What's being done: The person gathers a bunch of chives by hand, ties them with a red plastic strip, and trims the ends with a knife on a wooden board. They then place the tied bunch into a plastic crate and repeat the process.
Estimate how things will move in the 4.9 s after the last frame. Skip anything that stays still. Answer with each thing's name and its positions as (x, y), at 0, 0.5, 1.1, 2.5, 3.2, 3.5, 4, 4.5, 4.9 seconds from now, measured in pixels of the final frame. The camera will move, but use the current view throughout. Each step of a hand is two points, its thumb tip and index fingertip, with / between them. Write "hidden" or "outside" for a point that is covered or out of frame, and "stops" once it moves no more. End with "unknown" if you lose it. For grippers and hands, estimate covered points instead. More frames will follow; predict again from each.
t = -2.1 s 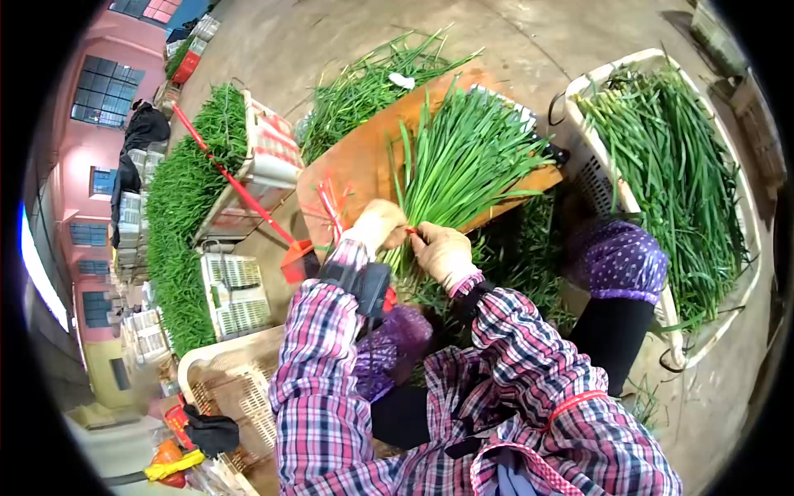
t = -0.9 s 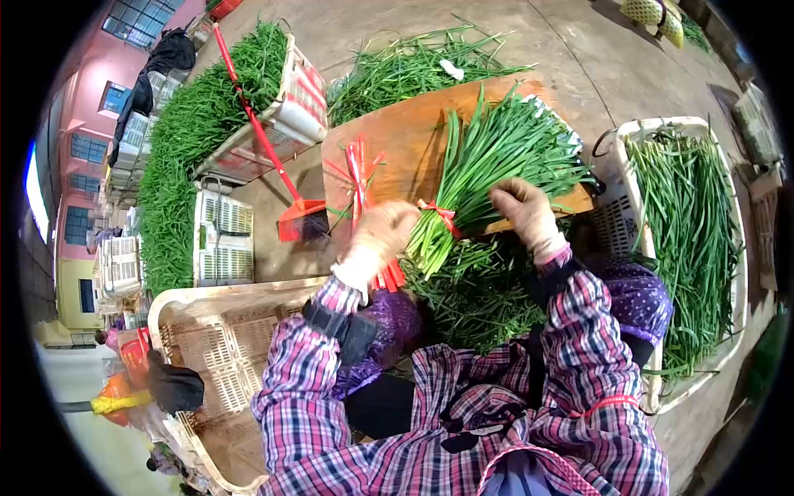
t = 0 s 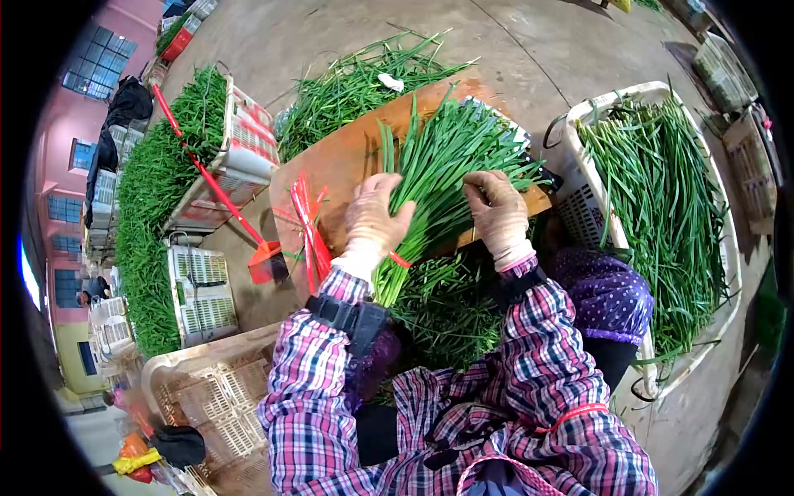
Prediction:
bunch of green chives: (440, 180) (458, 175) (455, 175) (450, 178) (444, 174) (443, 167) (432, 170) (414, 206) (418, 194)
red plastic strip: (397, 259) (408, 263) (404, 261) hidden hidden hidden hidden (380, 246) (383, 247)
left hand: (410, 203)/(396, 175) (429, 187)/(406, 154) (438, 207)/(417, 157) (426, 191)/(408, 156) (426, 191)/(407, 156) (430, 195)/(406, 157) (427, 197)/(405, 159) (353, 180)/(336, 159) (383, 200)/(380, 199)
right hand: (468, 187)/(469, 178) (462, 216)/(460, 204) (458, 207)/(458, 186) (484, 163)/(489, 162) (450, 186)/(455, 184) (445, 186)/(453, 174) (444, 183)/(445, 185) (304, 61)/(312, 33) (443, 262)/(443, 262)

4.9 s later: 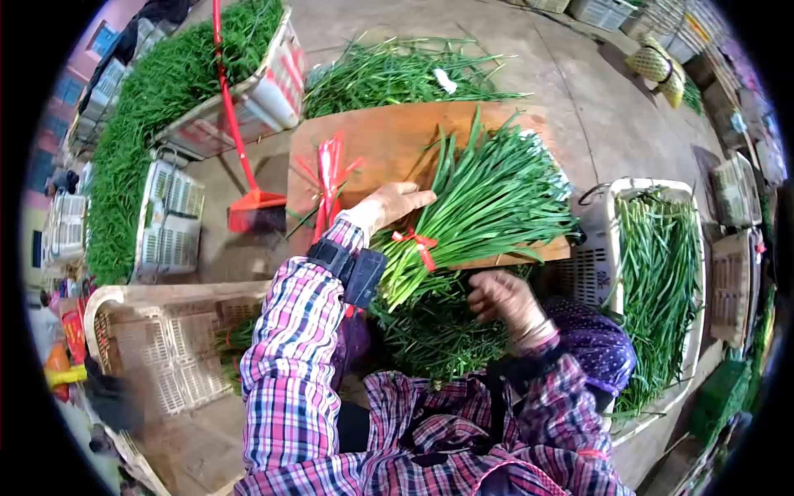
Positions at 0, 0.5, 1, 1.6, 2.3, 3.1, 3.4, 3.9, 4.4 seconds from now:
bunch of green chives: (474, 205) (482, 226) (497, 91) (379, 174) (401, 213) (384, 215) (376, 210) (373, 209) (380, 207)
red plastic strip: (419, 244) (446, 318) (481, 251) (461, 231) hidden hidden hidden hidden hidden
cleaver with black handle: (555, 177) (555, 177) (555, 177) (555, 177) (545, 173) (555, 176) (504, 221) (478, 231) (464, 207)
left hand: (433, 196)/(420, 192) (473, 268)/(457, 244) (485, 198)/(437, 175) (382, 207)/(391, 205) (439, 251)/(461, 187) (438, 243)/(454, 173) (443, 237)/(439, 176) (442, 230)/(438, 189) (440, 229)/(430, 187)
right hand: (485, 280)/(476, 278) (472, 271)/(479, 255) (492, 193)/(502, 150) (437, 174)/(445, 116) (557, 210)/(571, 193) (542, 208)/(543, 197) (502, 277)/(514, 250) (485, 287)/(493, 261) (467, 255)/(472, 249)

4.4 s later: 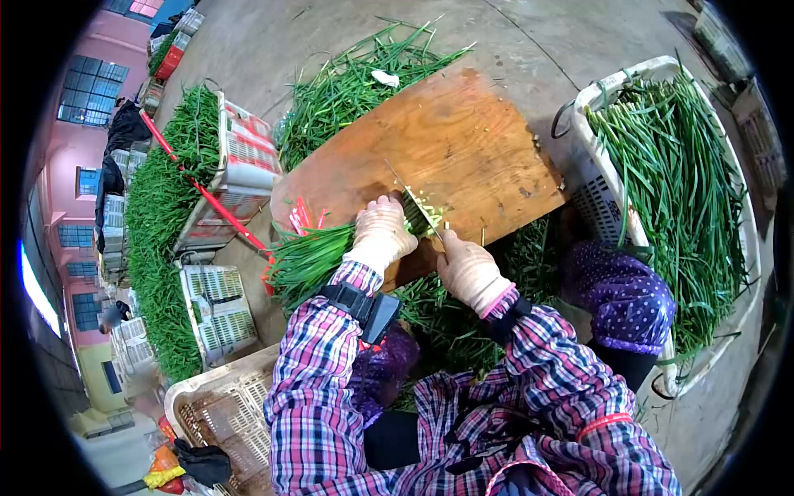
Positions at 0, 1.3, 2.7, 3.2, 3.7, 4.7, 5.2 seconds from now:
bunch of green chives: (333, 249) (272, 352) outside (447, 487) (454, 477) outside outside
red plastic strip: hidden (226, 439) hidden (389, 487) (396, 483) outside outside
cleaver with black handle: (418, 207) (456, 182) stops
left hand: (410, 235)/(388, 200) (151, 450)/(121, 384) outside (420, 489)/(424, 483) (420, 489)/(424, 484) outside outside
right hand: (443, 251)/(448, 242) (348, 407)/(299, 361) (290, 457)/(276, 444) (295, 385)/(298, 360) (301, 378)/(303, 360) (333, 323)/(332, 307) (366, 282)/(364, 270)

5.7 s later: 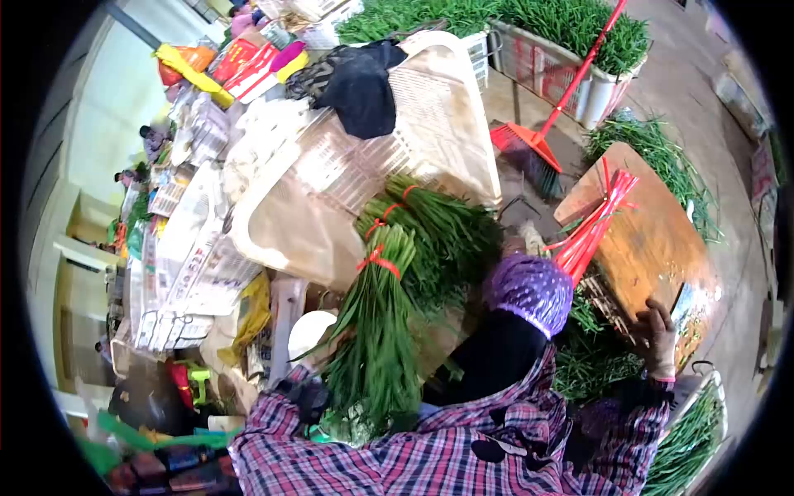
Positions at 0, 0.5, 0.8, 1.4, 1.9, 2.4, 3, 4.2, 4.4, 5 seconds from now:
bunch of green chives: (376, 325) (454, 187) (465, 200) stops
red plastic strip: (378, 262) (418, 155) (435, 167) (435, 167) (435, 167) hidden hidden hidden hidden hidden
bundle of red plastic strips: (595, 229) (595, 229) (595, 229) (595, 229) (595, 229) (601, 230) (580, 230) (566, 224) stops
left hand: (338, 310)/(354, 306) (418, 196)/(426, 199) (433, 205)/(430, 204) (452, 207)/(439, 194) (486, 199)/(487, 187) (602, 231)/(612, 220) (584, 222)/(595, 214) (567, 197)/(587, 210) stops
right hand: (655, 307)/(649, 298) (672, 363)/(669, 359) (659, 347)/(655, 347) (619, 348)/(614, 351) (555, 258)/(556, 253) (586, 257)/(586, 255) (572, 280)/(572, 276) (581, 310)/(581, 316) (575, 309)/(573, 308) (587, 287)/(584, 295)

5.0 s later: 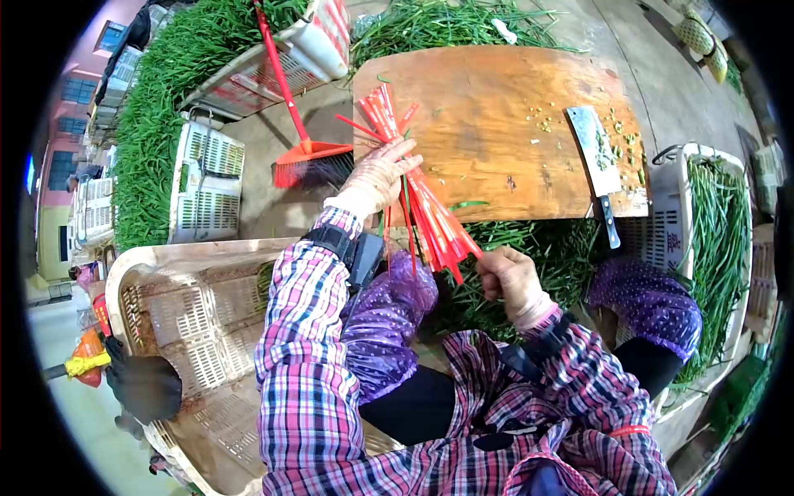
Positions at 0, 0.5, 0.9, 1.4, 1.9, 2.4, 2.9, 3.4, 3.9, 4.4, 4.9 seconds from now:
cleaver with black handle: (595, 157) (595, 157) (595, 157) (595, 157) (595, 157) (598, 156) (571, 130) (655, 172) (603, 116) stops
red plastic strip: (449, 221) (584, 240) (586, 338) (638, 312) (638, 312) (509, 102) (468, 92) (491, 109) (526, 130) (487, 138) (504, 104)
left hand: (390, 173)/(418, 155) (399, 164)/(418, 139) (550, 306)/(566, 238) (559, 297)/(536, 288) (639, 314)/(607, 305) (397, 159)/(437, 174) (380, 158)/(415, 167) (410, 156)/(441, 170) (429, 151)/(457, 170) (444, 136)/(453, 160) (450, 85)/(450, 117)
right hand: (484, 255)/(489, 266) (652, 336)/(643, 348) (645, 384)/(640, 390) (699, 349)/(691, 350) (700, 306)/(706, 272) (608, 219)/(631, 184) (568, 196)/(577, 162) (636, 200)/(645, 184) (606, 163)/(619, 135) (677, 186)/(671, 127) (732, 230)/(755, 221)

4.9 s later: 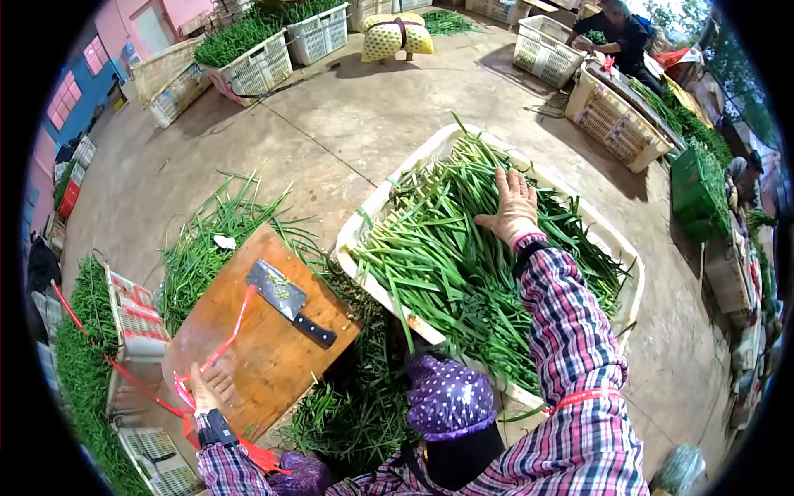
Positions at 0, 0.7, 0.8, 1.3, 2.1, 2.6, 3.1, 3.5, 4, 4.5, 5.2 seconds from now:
red plastic strip: (236, 332) (224, 347) stops
bunch of green chives: (496, 192) (495, 186) (495, 195) (472, 273) (494, 326) (485, 324) (326, 317) (274, 392) outside outside (263, 495)
left hand: (193, 362)/(217, 367) (417, 253)/(407, 231) (450, 242)/(427, 220) (425, 266)/(426, 252) (500, 344)/(448, 272) (471, 309)/(453, 257) (180, 351)/(195, 317) (169, 450)/(170, 425) outside outside outside
right hand: (479, 215)/(503, 165) (492, 217)/(511, 179) (498, 225)/(519, 184) (466, 310)/(468, 263) (485, 353)/(471, 292) (488, 347)/(462, 288) (555, 321)/(551, 314) (539, 356)/(531, 351) outside/(333, 485) outside outside/(361, 493)

